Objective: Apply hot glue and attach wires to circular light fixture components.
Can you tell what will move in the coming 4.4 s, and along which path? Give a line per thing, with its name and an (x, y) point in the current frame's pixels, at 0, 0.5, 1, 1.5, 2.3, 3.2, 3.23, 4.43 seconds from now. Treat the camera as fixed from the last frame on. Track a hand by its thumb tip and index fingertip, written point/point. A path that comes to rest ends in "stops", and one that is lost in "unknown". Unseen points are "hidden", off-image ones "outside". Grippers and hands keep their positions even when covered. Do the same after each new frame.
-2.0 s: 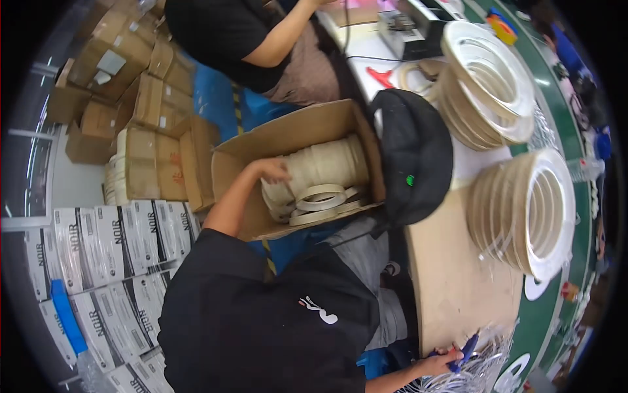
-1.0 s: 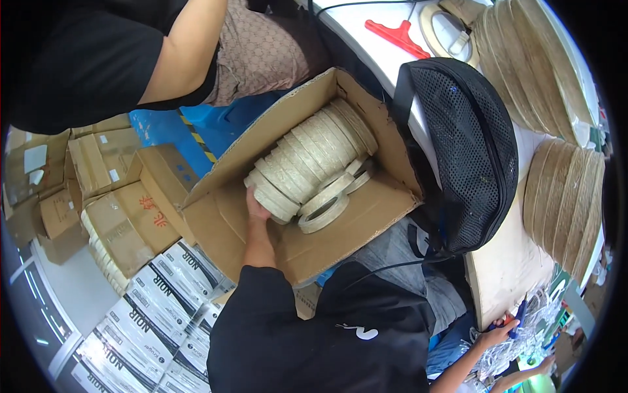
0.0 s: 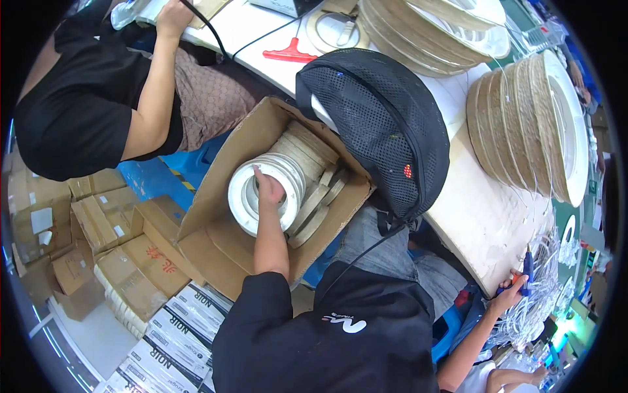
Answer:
stack of white ring housings: (268, 192) (265, 198) (365, 353) (539, 363) (504, 276) (549, 302) (549, 303) (557, 301)
white ring housing: (264, 197) (247, 213) (233, 288) (436, 264) (461, 244) (504, 264) (505, 266) (509, 273)
left hand: (253, 163)/(274, 162) (239, 189)/(255, 172) (227, 220)/(265, 193) (440, 320)/(442, 289) (472, 271)/(473, 196) (477, 245)/(474, 188) (483, 253)/(480, 190) (488, 288)/(484, 203)
right hand: (525, 276)/(515, 272) (523, 275)/(511, 271) (511, 253)/(509, 252) (481, 316)/(491, 285) (483, 305)/(485, 268) (513, 325)/(519, 275) (513, 325)/(519, 275) (516, 335)/(521, 279)

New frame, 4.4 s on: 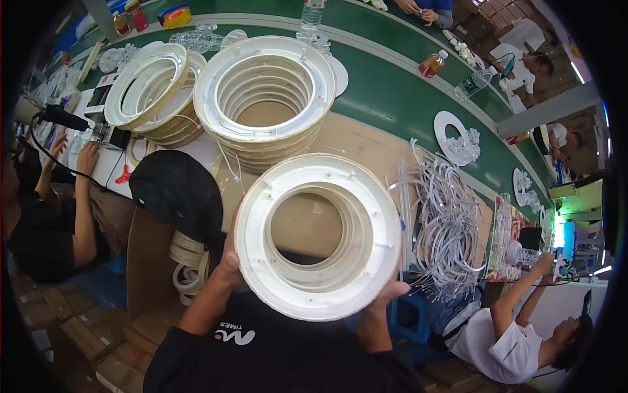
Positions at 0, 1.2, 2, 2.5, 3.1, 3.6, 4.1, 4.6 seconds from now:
white ring housing: (318, 238) (319, 231) (321, 229) stops
LED strip with wire lead: hidden hidden hidden hidden (471, 220) (477, 211) (513, 209) (505, 205)
left hand: (225, 263)/(255, 197) (235, 233)/(256, 204) unknown
right hand: (410, 289)/(391, 229) (373, 246)/(350, 226) (407, 277)/(403, 274) (453, 222)/(463, 220) (471, 228)/(475, 223) (481, 215)/(485, 212) (508, 213)/(513, 202) (517, 208)/(518, 203)

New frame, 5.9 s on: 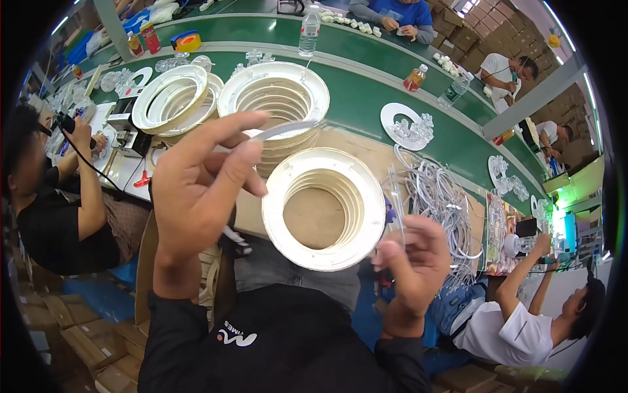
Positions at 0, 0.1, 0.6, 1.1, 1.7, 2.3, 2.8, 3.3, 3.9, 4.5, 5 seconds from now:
blue hot glue gun: (390, 210) (390, 210) (390, 210) (390, 210) (390, 210) (390, 210) (390, 210) (390, 210) (387, 216) (374, 200) (376, 198)
LED strip with wire lead: (334, 128) (333, 169) (350, 178) (349, 179) (352, 179) (350, 177) (348, 177) (351, 177) (347, 172) stops
left hand: (254, 153)/(263, 119) (252, 160)/(258, 140) (289, 175)/(281, 174) (303, 168)/(293, 170) (303, 169)/(297, 168) (303, 169)/(301, 167) (302, 175)/(313, 165) (310, 193)/(329, 165) (236, 183)/(241, 185) (267, 191)/(264, 194) (268, 191)/(264, 195)
right hand: (377, 247)/(390, 223) (401, 236)/(414, 222) (389, 219)/(393, 215) (373, 223)/(378, 213) (369, 227)/(373, 218) (357, 226)/(370, 217) (354, 226)/(369, 216) (393, 221)/(399, 215) (379, 224)/(392, 218) (357, 201)/(371, 206) (356, 195)/(373, 204)

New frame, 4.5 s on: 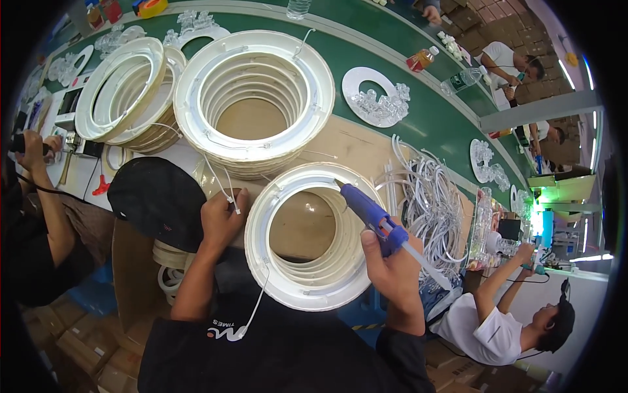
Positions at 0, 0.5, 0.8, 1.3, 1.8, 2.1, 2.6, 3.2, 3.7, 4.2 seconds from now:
blue hot glue gun: (373, 216) (372, 211) (373, 212) (372, 216) (355, 227) (322, 224) (317, 219) (324, 222) (329, 224) (305, 278)
right hand: (361, 233)/(374, 234) (361, 227)/(376, 232) (361, 228)/(376, 232) (362, 231)/(377, 235) (352, 248)/(357, 232) (324, 248)/(341, 240) (319, 241)/(339, 238) (326, 244)/(345, 240) (336, 248)/(348, 240) (320, 306)/(331, 281)

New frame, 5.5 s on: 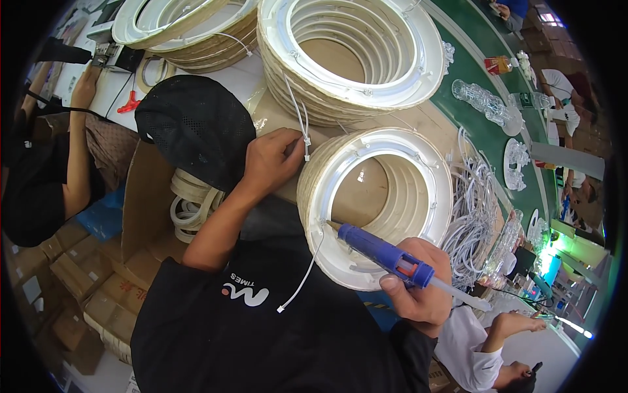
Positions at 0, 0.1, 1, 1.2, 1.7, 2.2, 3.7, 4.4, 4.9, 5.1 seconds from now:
blue hot glue gun: (384, 254) (384, 255) (419, 284) (404, 310) (391, 307) (390, 306) (435, 296) (434, 295) (435, 294) (430, 298)
left hand: (308, 139)/(300, 140) (308, 139)/(300, 140) (302, 139)/(296, 138) (305, 139)/(300, 138) (305, 139)/(300, 136) (306, 138)/(298, 138) (294, 144)/(292, 136) (288, 146)/(288, 133) stops
right hand: (371, 281)/(395, 266) (371, 281)/(395, 266) (400, 313)/(415, 282) (387, 333)/(406, 308) (377, 328)/(396, 309) (377, 329)/(398, 311) (423, 313)/(432, 302) (422, 309)/(435, 305) (422, 309)/(437, 304) (420, 314)/(436, 304)

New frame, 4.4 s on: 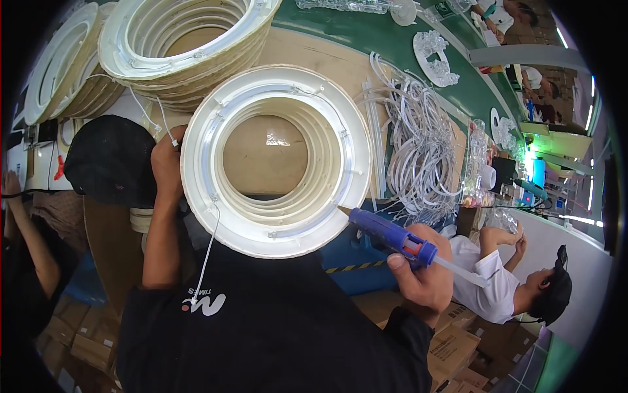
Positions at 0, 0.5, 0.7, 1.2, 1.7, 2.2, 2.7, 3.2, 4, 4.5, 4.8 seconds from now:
blue hot glue gun: (392, 236) (393, 235) (387, 241) (406, 165) (401, 156) (406, 156) (397, 150) (441, 177) (356, 150) (352, 144) (355, 140)
white ring housing: (276, 162) (276, 162) (276, 162) (276, 162) (276, 162) (276, 162) (276, 162) (276, 162) (259, 46) outside outside
LED strip with wire lead: (318, 97) (318, 97) (318, 97) (318, 97) (318, 97) (318, 97) (318, 97) (318, 97) outside outside outside
left hand: (195, 142)/(191, 130) (192, 143)/(191, 131) (192, 141)/(191, 129) (199, 140)/(193, 132) (197, 139)/(191, 132) (196, 139)/(192, 132) (196, 138)/(192, 131) (157, 163)/(166, 164) (98, 69)/(124, 40) (101, 34)/(114, 22) (61, 64)/(67, 57)
right hand: (381, 258)/(401, 247) (380, 257)/(402, 245) (380, 264)/(399, 247) (400, 184)/(410, 180) (396, 174)/(408, 173) (401, 172)/(412, 171) (395, 172)/(407, 166) (432, 195)/(416, 172) (338, 149)/(346, 138) (337, 164)/(361, 145) (359, 183)/(390, 170)

